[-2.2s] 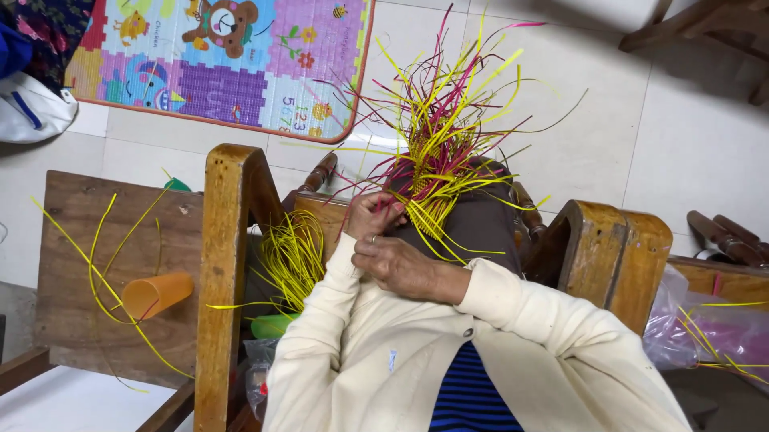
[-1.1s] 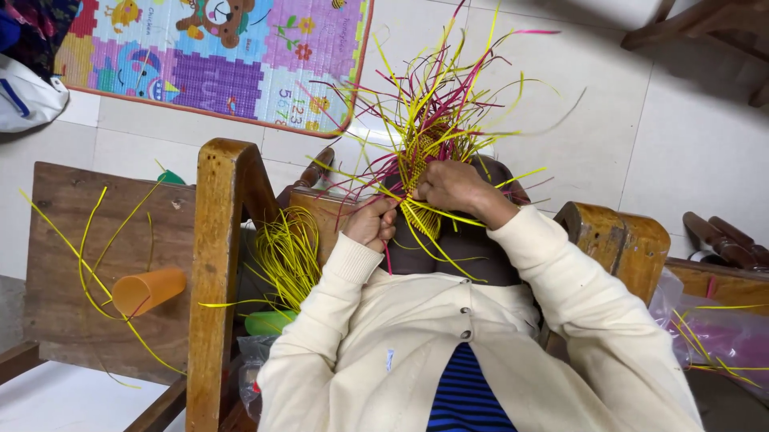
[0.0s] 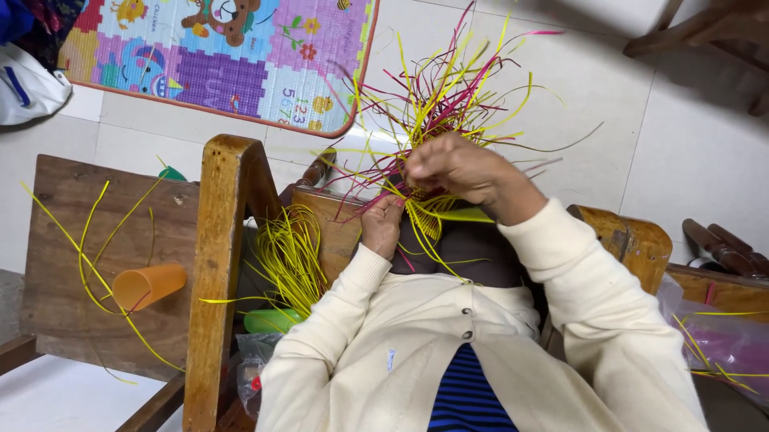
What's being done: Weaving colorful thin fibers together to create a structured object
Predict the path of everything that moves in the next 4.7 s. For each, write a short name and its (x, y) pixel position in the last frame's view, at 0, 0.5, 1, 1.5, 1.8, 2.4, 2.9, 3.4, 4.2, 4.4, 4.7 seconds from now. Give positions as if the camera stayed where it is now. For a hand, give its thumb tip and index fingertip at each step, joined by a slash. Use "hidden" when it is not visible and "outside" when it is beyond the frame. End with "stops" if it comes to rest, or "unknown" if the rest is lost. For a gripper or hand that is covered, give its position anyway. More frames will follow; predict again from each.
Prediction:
left hand: (401, 201)/(405, 199) (405, 202)/(407, 202) (401, 204)/(402, 201) (400, 199)/(403, 206) (399, 195)/(402, 198) (413, 201)/(416, 200) (418, 200)/(421, 199) (410, 203)/(416, 198) (407, 197)/(410, 194) (409, 200)/(413, 198) (407, 200)/(407, 198)
right hand: (414, 163)/(414, 173) (430, 206)/(418, 195) (417, 207)/(408, 188) (417, 208)/(408, 210) (402, 201)/(404, 199) (419, 189)/(421, 190) (433, 184)/(430, 184) (408, 189)/(405, 186) (405, 220)/(398, 215) (404, 183)/(402, 165) (402, 184)/(403, 170)

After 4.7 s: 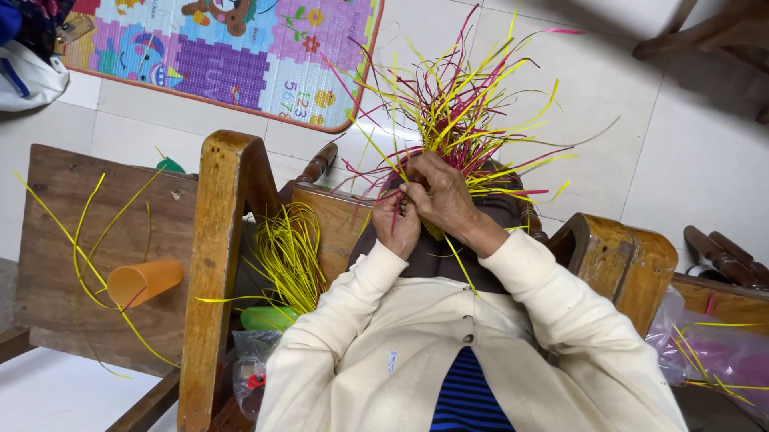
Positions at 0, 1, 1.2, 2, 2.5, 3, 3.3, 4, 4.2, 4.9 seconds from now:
left hand: (409, 200)/(409, 197) (414, 196)/(415, 192) (412, 195)/(415, 190) (413, 192)/(416, 189) (411, 186)/(415, 184) (414, 188)/(417, 189) (415, 187)/(417, 187) (415, 187)/(418, 188) (417, 190)/(415, 191) (410, 178)/(414, 173)
right hand: (405, 185)/(407, 171) (423, 195)/(412, 179) (427, 202)/(417, 202) (412, 171)/(404, 170) (425, 205)/(420, 207) (425, 188)/(419, 194) (423, 170)/(420, 175) (444, 231)/(446, 239) (427, 274)/(424, 279) (415, 188)/(412, 188)

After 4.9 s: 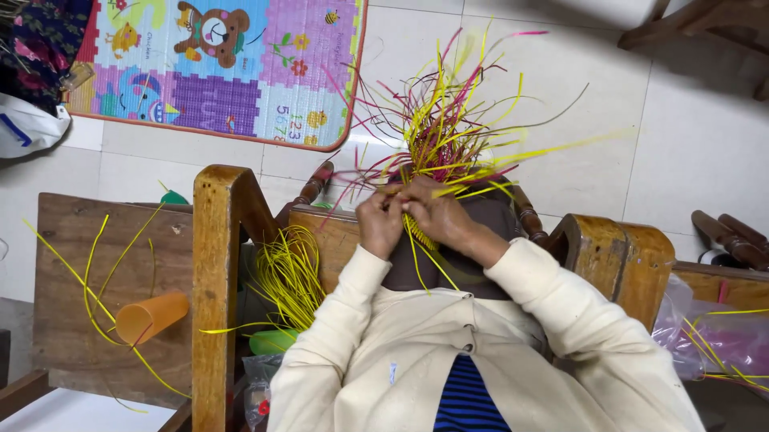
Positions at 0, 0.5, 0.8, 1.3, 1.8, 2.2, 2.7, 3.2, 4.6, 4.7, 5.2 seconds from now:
left hand: (398, 194)/(401, 189) (399, 200)/(401, 204) (398, 199)/(404, 202) (393, 193)/(399, 201) (401, 192)/(409, 196) (404, 198)/(410, 196) (405, 199)/(413, 197) (402, 198)/(407, 194) (412, 201)/(414, 204) (408, 198)/(411, 199) (406, 201)/(408, 197)
right hand: (402, 205)/(400, 205) (415, 205)/(404, 195) (400, 200)/(393, 197) (402, 217)/(398, 211) (419, 179)/(422, 191) (405, 190)/(402, 188) (421, 189)/(418, 192) (408, 200)/(399, 190) (414, 194)/(407, 192) (414, 193)/(408, 188) (411, 201)/(410, 195)

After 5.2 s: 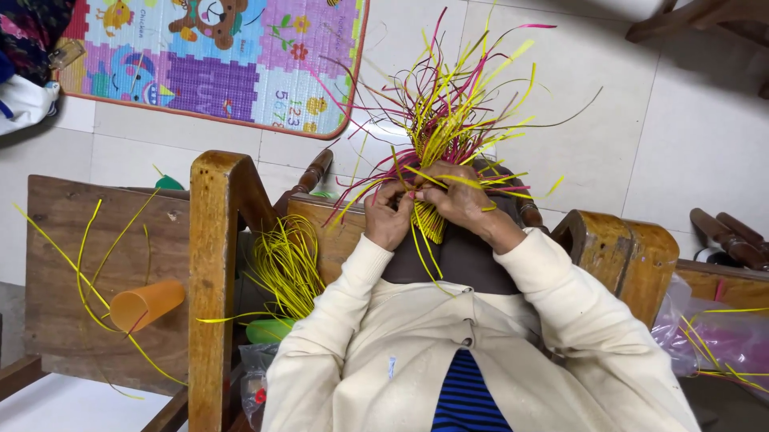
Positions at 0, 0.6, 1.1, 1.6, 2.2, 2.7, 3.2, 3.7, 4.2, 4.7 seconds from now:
left hand: (410, 193)/(412, 188) (415, 188)/(408, 180) (423, 198)/(421, 188) (416, 193)/(415, 186) (405, 199)/(400, 203) (399, 198)/(399, 201) (392, 190)/(396, 198) (397, 187)/(404, 193) (398, 187)/(407, 194) (409, 190)/(412, 187)
right hand: (416, 193)/(415, 187) (426, 188)/(409, 170) (422, 185)/(420, 178) (424, 189)/(420, 189) (390, 227)/(391, 227) (401, 199)/(398, 196) (404, 205)/(398, 200) (423, 178)/(424, 184) (407, 185)/(409, 189) (426, 181)/(426, 182)

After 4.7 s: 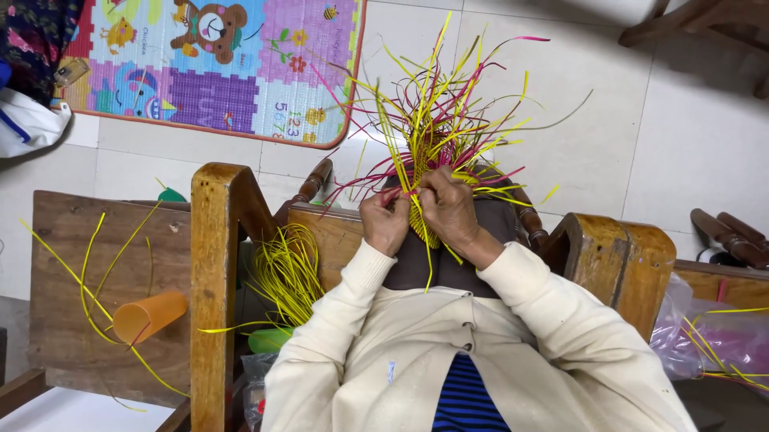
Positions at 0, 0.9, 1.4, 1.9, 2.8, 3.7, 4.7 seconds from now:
left hand: (407, 195)/(410, 192) (400, 198)/(404, 192) (405, 195)/(408, 192) (403, 198)/(407, 193) (406, 199)/(410, 193) (405, 194)/(402, 189) (404, 193)/(404, 174)
right hand: (424, 186)/(423, 187) (410, 198)/(402, 187) (419, 198)/(407, 192) (410, 190)/(405, 186) (413, 188)/(409, 186) (407, 227)/(405, 225) (410, 196)/(406, 191)

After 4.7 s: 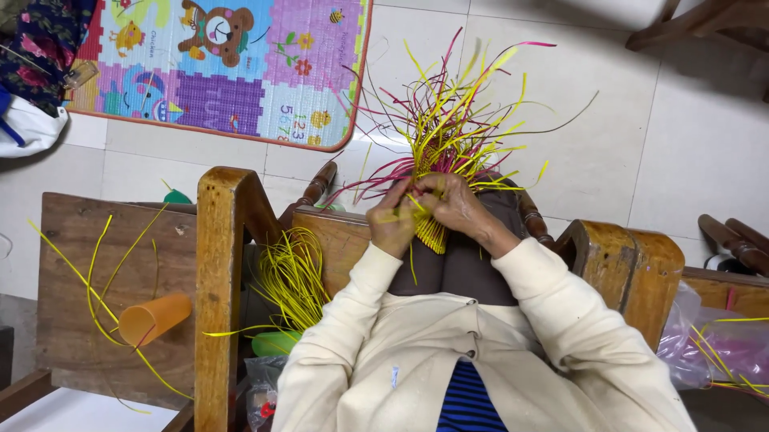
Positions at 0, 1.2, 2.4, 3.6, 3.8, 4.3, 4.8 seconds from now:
yellow and pink woven fiber piece: (436, 173) (427, 176) (423, 181) (427, 177) stops
left hand: (409, 198)/(408, 179) (401, 200)/(408, 204) (392, 215)/(394, 219) (400, 211)/(406, 209) stops
right hand: (414, 200)/(411, 196) (425, 207)/(404, 190) (392, 220)/(393, 219) (399, 206)/(398, 201) (415, 196)/(410, 202) (405, 211)/(399, 204) (409, 212)/(401, 209)

